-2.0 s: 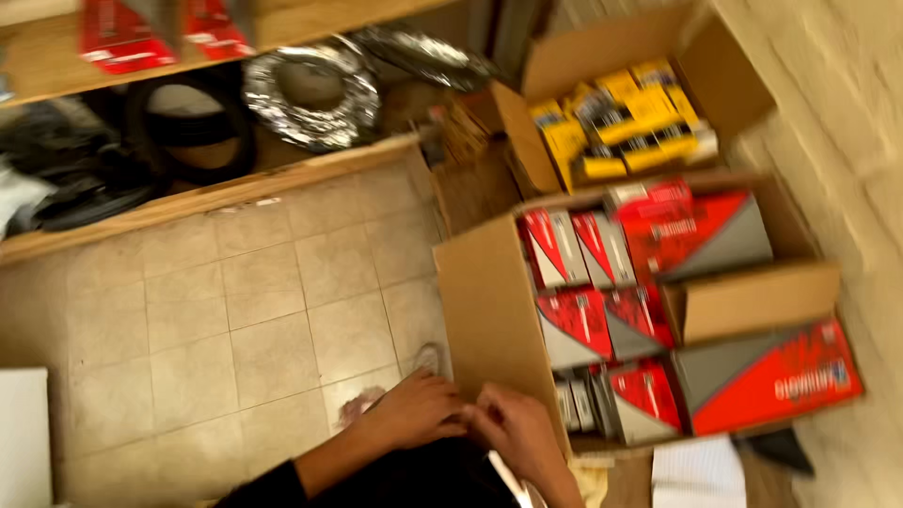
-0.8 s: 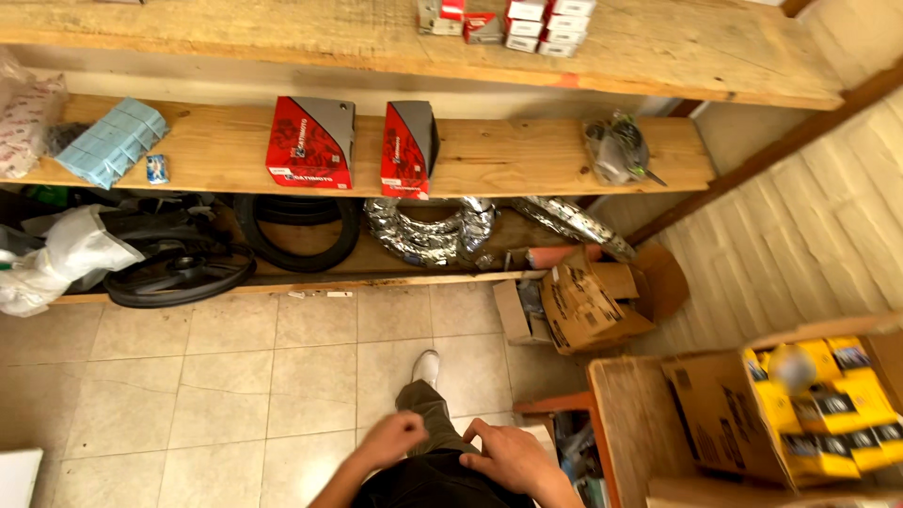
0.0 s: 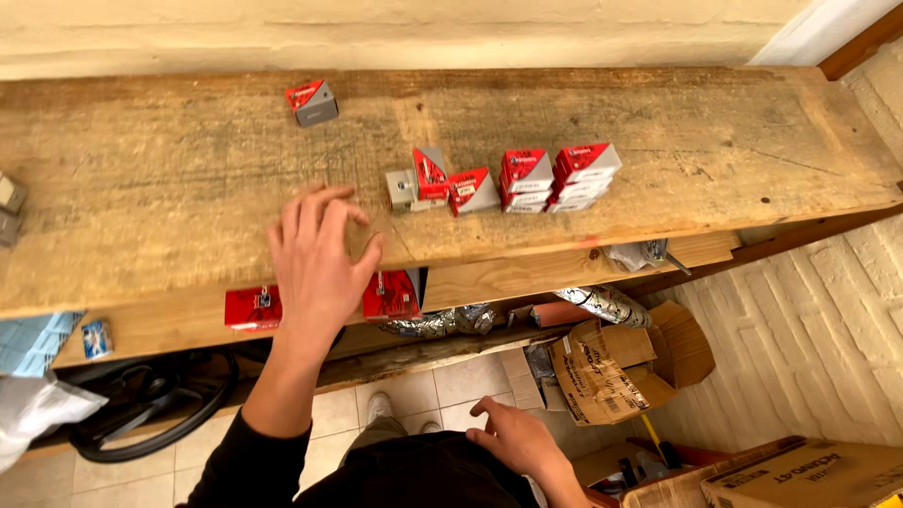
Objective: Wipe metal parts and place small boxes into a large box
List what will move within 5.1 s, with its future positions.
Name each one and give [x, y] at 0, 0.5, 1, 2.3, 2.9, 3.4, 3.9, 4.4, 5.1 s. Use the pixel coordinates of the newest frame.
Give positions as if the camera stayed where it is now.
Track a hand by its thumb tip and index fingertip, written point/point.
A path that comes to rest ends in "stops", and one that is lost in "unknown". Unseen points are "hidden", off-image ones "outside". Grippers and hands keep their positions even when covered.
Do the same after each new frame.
small grey and red taped box: [408, 192] [382, 179] [419, 256] outside outside outside outside outside outside
small red and grey box with barcode label: [430, 172] [423, 168] [419, 150] hidden hidden hidden hidden hidden hidden
left hand: [380, 240]/[362, 226] [397, 206]/[377, 153] [433, 276]/[428, 236] outside outside outside outside outside outside
right hand: [468, 434]/[477, 419] [459, 398]/[467, 390] [423, 381]/[460, 334] outside outside outside outside outside outside

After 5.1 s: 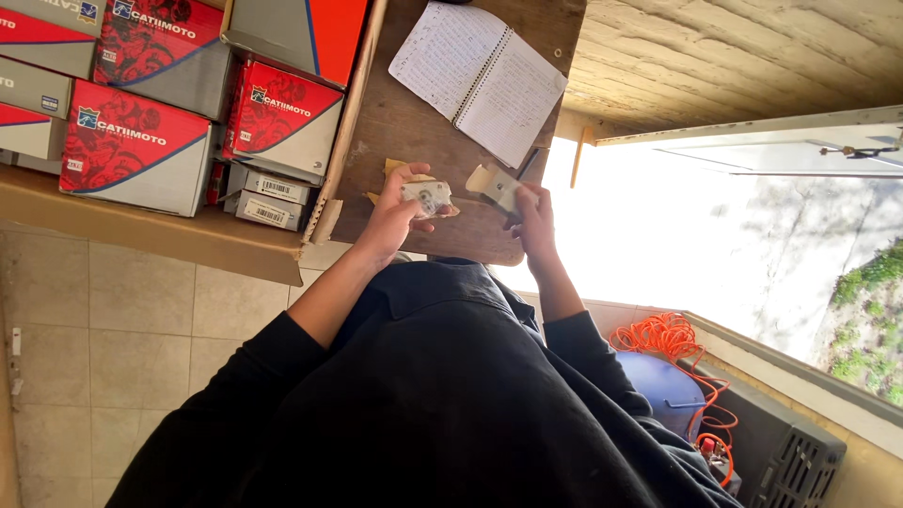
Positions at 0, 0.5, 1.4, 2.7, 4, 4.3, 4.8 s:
small grey and red taped box: [498, 188] [491, 201] [470, 199] stops
small silver metal part: [426, 198] [438, 194] [435, 195] [452, 228] hidden [480, 233] [473, 234]
small clear plastic bag: [426, 198] [437, 194] [436, 196] [453, 197] [476, 235] [466, 228] [452, 222]
left hand: [421, 215]/[424, 168] [419, 223]/[438, 149] [409, 207]/[405, 218] [452, 215]/[448, 178] [466, 235]/[465, 249] [448, 255]/[457, 228] [424, 202]/[449, 236]
right hand: [519, 188]/[521, 188] [446, 223]/[460, 167] [447, 206]/[430, 204] [452, 222]/[451, 224] [488, 201]/[473, 238] [491, 200]/[473, 230] [484, 210]/[472, 216]

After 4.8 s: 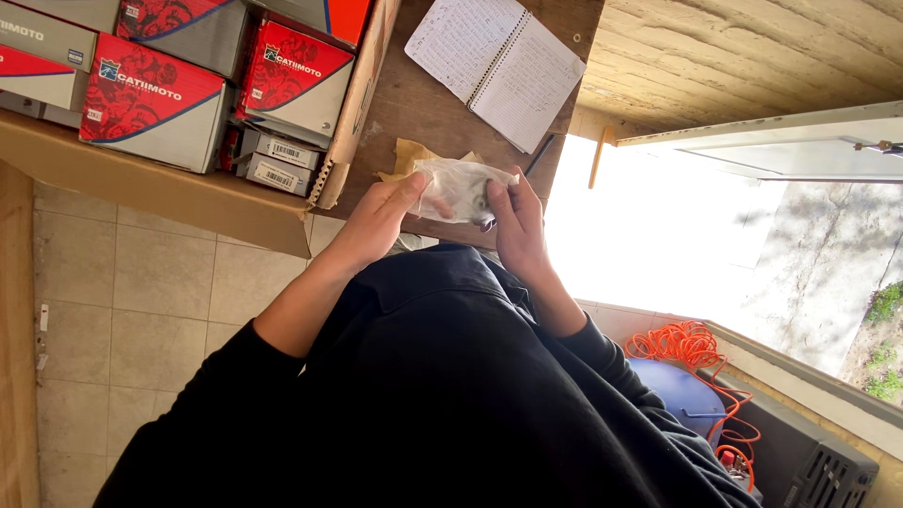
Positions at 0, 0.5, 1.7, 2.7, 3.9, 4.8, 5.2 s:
small silver metal part: [481, 205] [458, 206] [400, 181] [399, 176] [416, 151] [428, 158] [430, 164]
small clear plastic bag: [460, 190] [444, 206] [468, 131] [468, 131] [461, 133] [449, 136] [443, 141]
yellow cloth: [411, 157] [411, 157] [417, 154] [420, 179] [447, 186] stops
left hand: [432, 166]/[456, 206] [445, 217]/[434, 216] [401, 193]/[398, 201] [394, 186]/[389, 189] [405, 157]/[403, 167] [421, 161]/[417, 170] [427, 160]/[434, 169]
right hand: [492, 179]/[480, 188] [467, 188]/[467, 209] [429, 170]/[415, 158] [416, 210]/[422, 193] [460, 143]/[475, 140] [440, 163]/[451, 162] [427, 176]/[436, 176]

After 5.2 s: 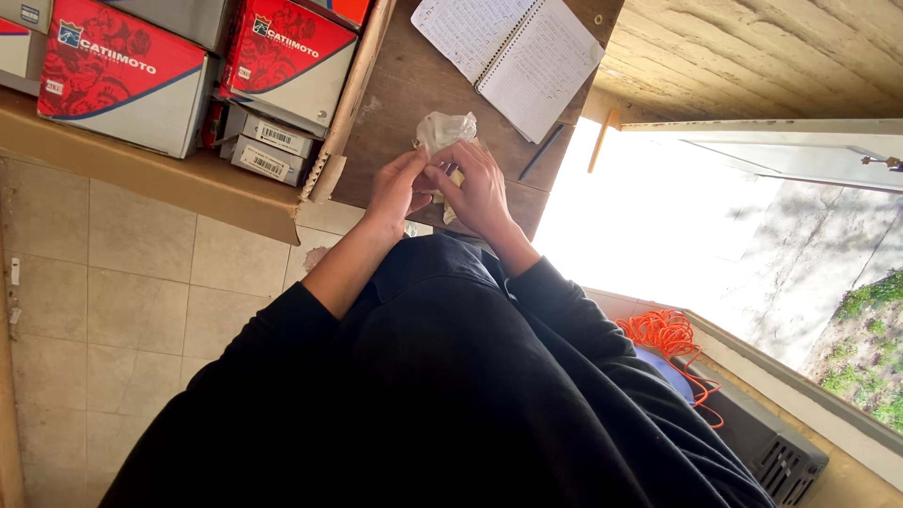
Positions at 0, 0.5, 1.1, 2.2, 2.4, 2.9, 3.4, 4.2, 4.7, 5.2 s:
small silver metal part: [429, 155] [432, 164] [436, 176] [444, 184] [448, 190] [419, 196] [409, 172] [441, 208] [396, 183] [418, 162]
small clear plastic bag: [444, 133] [428, 166] [438, 175] [450, 161] [447, 170] [417, 197] [406, 171] [441, 205] [392, 179] [416, 156]
yellow cloth: [450, 195] [450, 195] [450, 195] [450, 195] [450, 195] [440, 175] [426, 178] [478, 203] [447, 178] [447, 178]
left hand: [426, 149]/[432, 158] [411, 170]/[408, 159] [428, 168]/[418, 165] [434, 167]/[433, 167] [442, 183]/[433, 174] [407, 197]/[409, 185] [403, 173]/[406, 178] [434, 205]/[428, 203] [392, 191]/[396, 172] [415, 171]/[421, 162]
right hand: [425, 169]/[434, 169] [441, 162]/[450, 164] [450, 164]/[455, 164] [453, 160]/[454, 166] [446, 160]/[462, 152] [450, 177]/[456, 168] [443, 176]/[445, 178] [503, 112]/[501, 163] [475, 121]/[467, 116] [483, 191]/[497, 161]

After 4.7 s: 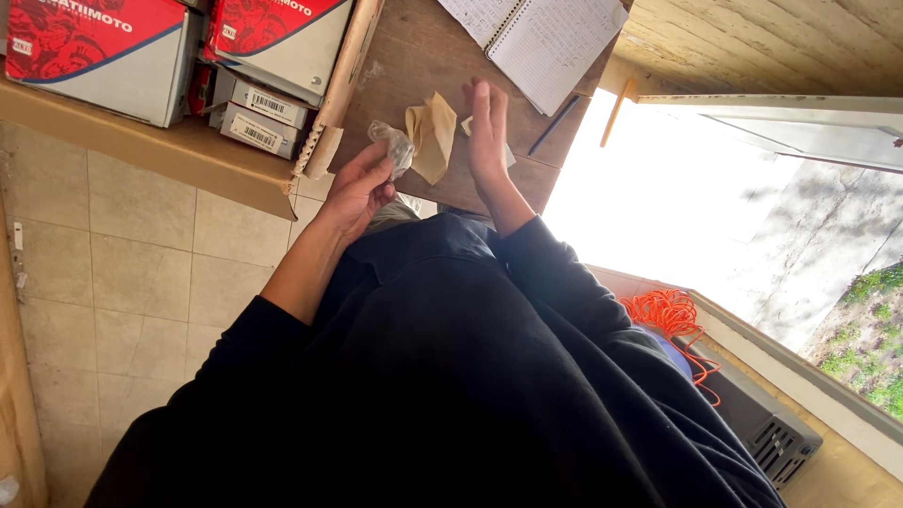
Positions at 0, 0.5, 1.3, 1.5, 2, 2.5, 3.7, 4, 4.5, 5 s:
small grey and red taped box: [505, 152] [493, 136] [499, 160] [476, 165] [492, 174] [485, 176] [456, 206] [434, 209] [378, 183] [342, 232]
small silver metal part: [397, 152] [420, 130] [452, 148] [436, 137] hidden hidden hidden hidden hidden hidden
small clear plastic bag: [392, 148] [418, 124] [451, 147] [435, 135] hidden hidden hidden hidden hidden hidden
yellow cloth: [430, 137] [430, 137] [430, 137] [430, 137] [430, 137] [430, 137] [430, 137] [430, 137] [415, 147] [339, 196]
left hand: [393, 161]/[397, 141] [417, 140]/[424, 130] [450, 138]/[460, 133] [432, 121]/[437, 107] [457, 161]/[461, 146] [453, 165]/[443, 134] [436, 174]/[441, 138] [424, 173]/[434, 159] [377, 176]/[365, 159] [411, 201]/[400, 182]
right hand: [483, 87]/[475, 81] [489, 163]/[505, 131] [474, 174]/[483, 114] [447, 189]/[466, 124] [438, 172]/[473, 118] [443, 171]/[472, 144] [465, 150]/[468, 147] [447, 164]/[452, 172] [432, 152]/[448, 149] [385, 184]/[393, 156]

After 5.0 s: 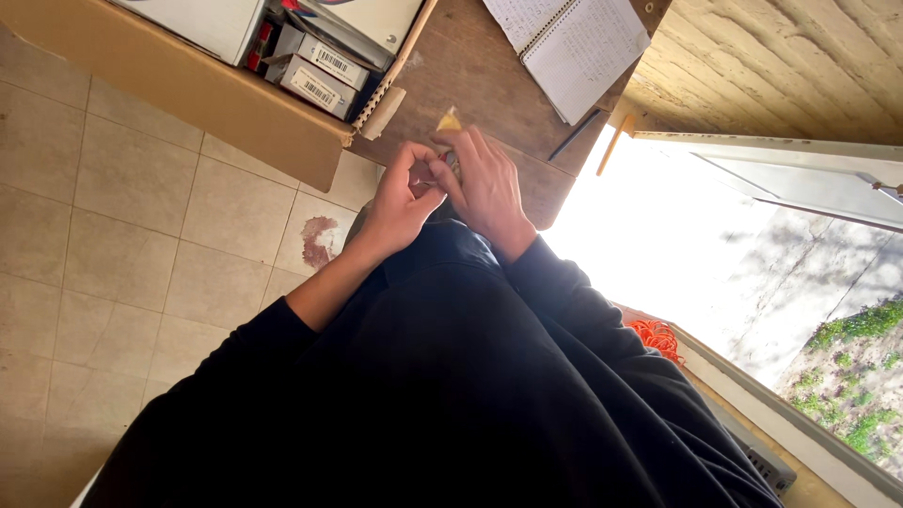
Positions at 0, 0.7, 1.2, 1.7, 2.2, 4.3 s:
small grey and red taped box: [427, 174] [422, 187] [278, 71] [303, 65] [314, 77] hidden
yellow cloth: [449, 127] [496, 198] [471, 125] [429, 115] [429, 115] hidden
left hand: [446, 187]/[439, 168] [399, 203]/[378, 195] [233, 60]/[215, 54] [277, 63]/[253, 64] [299, 97]/[293, 66] outside
right hand: [430, 164]/[438, 140] [451, 193]/[461, 187] [460, 146]/[489, 111] [421, 173]/[452, 158] [398, 194]/[415, 204] outside

